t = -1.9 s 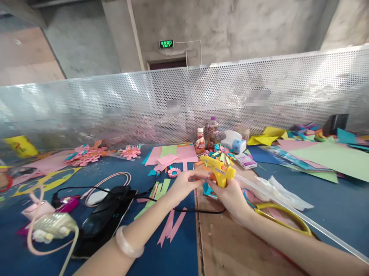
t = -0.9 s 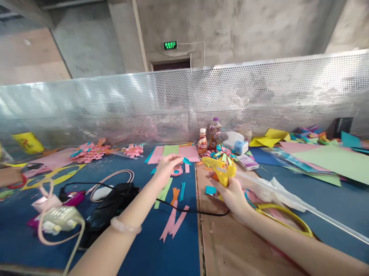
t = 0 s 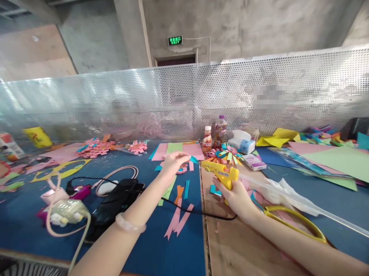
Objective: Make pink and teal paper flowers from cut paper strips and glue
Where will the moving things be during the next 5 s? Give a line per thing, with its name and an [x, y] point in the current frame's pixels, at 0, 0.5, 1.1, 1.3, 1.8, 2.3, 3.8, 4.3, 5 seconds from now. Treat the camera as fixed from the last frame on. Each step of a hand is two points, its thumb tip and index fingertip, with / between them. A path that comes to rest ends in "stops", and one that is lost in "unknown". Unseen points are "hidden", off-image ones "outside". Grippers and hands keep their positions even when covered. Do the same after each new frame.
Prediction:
yellow hot glue gun: [221, 172] [221, 173] [221, 172] [220, 172] [219, 172] [218, 173] hidden hidden [103, 168]
teal paper petal: [194, 159] [194, 160] [193, 159] [193, 159] [193, 159] [191, 158] [178, 139] [163, 139] [174, 150]
left hand: [191, 157]/[190, 156] [190, 157]/[189, 155] [190, 156]/[189, 154] [190, 156]/[189, 154] [189, 156]/[188, 154] [188, 155]/[187, 155] [170, 140]/[170, 140] [158, 140]/[157, 142] [170, 148]/[169, 147]

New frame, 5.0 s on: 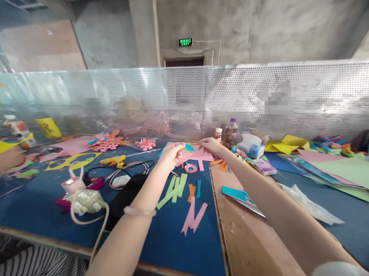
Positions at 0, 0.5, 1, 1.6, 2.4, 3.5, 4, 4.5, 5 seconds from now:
teal paper petal: [189, 148] [201, 164] [199, 159] [197, 154] [200, 156] [202, 160] stops
small pink and teal paper flower: [191, 168] [191, 168] [191, 168] [196, 164] [196, 165] [198, 169] stops
left hand: [186, 146]/[185, 145] [200, 160]/[199, 158] [192, 167]/[187, 171] [197, 160]/[194, 159] [198, 162]/[198, 160] [201, 167]/[201, 165] stops
right hand: [197, 143]/[196, 146] [202, 163]/[203, 165] [209, 165]/[210, 168] [212, 162]/[213, 164] [211, 164]/[212, 166] [210, 167]/[212, 167] stops

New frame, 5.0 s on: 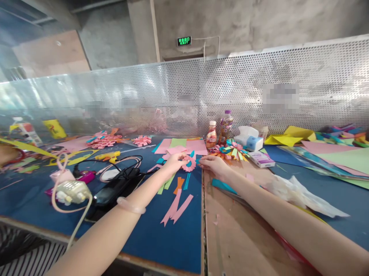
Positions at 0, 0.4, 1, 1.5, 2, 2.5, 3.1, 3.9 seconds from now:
left hand: [191, 160]/[191, 160] [190, 161]/[191, 159] [190, 161]/[191, 160] [190, 161]/[191, 159] [190, 161]/[190, 159] [189, 161]/[190, 159] [190, 157]/[188, 152] [189, 158]/[189, 154]
right hand: [199, 161]/[201, 160] [199, 162]/[201, 161] [198, 162]/[201, 161] [198, 163]/[201, 161] [198, 162]/[201, 161] [198, 160]/[199, 160] [206, 150]/[202, 157] [197, 161]/[198, 162]

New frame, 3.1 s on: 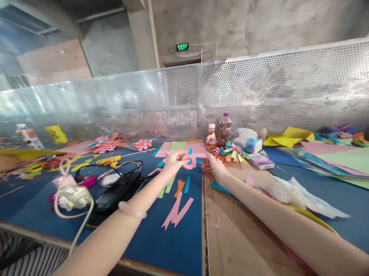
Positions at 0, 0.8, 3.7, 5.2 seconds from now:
small pink and teal paper flower: [189, 161] [188, 162] [189, 165] [190, 168]
right hand: [206, 153]/[202, 159] [197, 164]/[198, 165] [197, 160]/[198, 162] [193, 166]/[194, 166]

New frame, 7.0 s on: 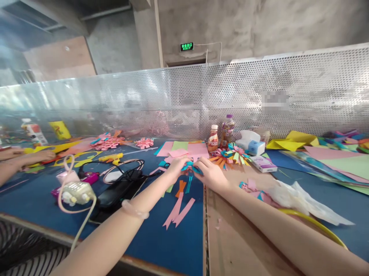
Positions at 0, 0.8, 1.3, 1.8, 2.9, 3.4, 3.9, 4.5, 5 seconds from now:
small pink and teal paper flower: [189, 166] [189, 166] [190, 166] [189, 166] [199, 160] [205, 161] [204, 163] [203, 164] [200, 160]
right hand: [195, 170]/[194, 168] [195, 171]/[194, 169] [195, 171]/[194, 169] [195, 171]/[194, 169] [202, 159]/[203, 160] [209, 159]/[211, 157] [209, 159]/[209, 158] [208, 160]/[210, 158] [205, 158]/[206, 154]

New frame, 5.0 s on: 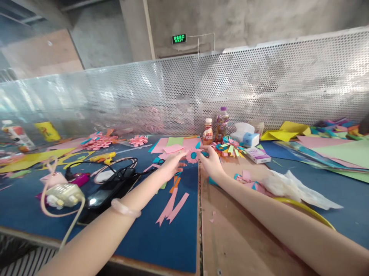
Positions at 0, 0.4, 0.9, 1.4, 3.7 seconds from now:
left hand: [188, 152]/[188, 153] [188, 153]/[187, 153] [186, 152]/[184, 152] [185, 153]/[184, 153] [186, 149]/[210, 167]
right hand: [198, 152]/[199, 148] [200, 151]/[198, 156] [197, 153]/[197, 159] [197, 152]/[197, 158] [200, 155]/[201, 161]

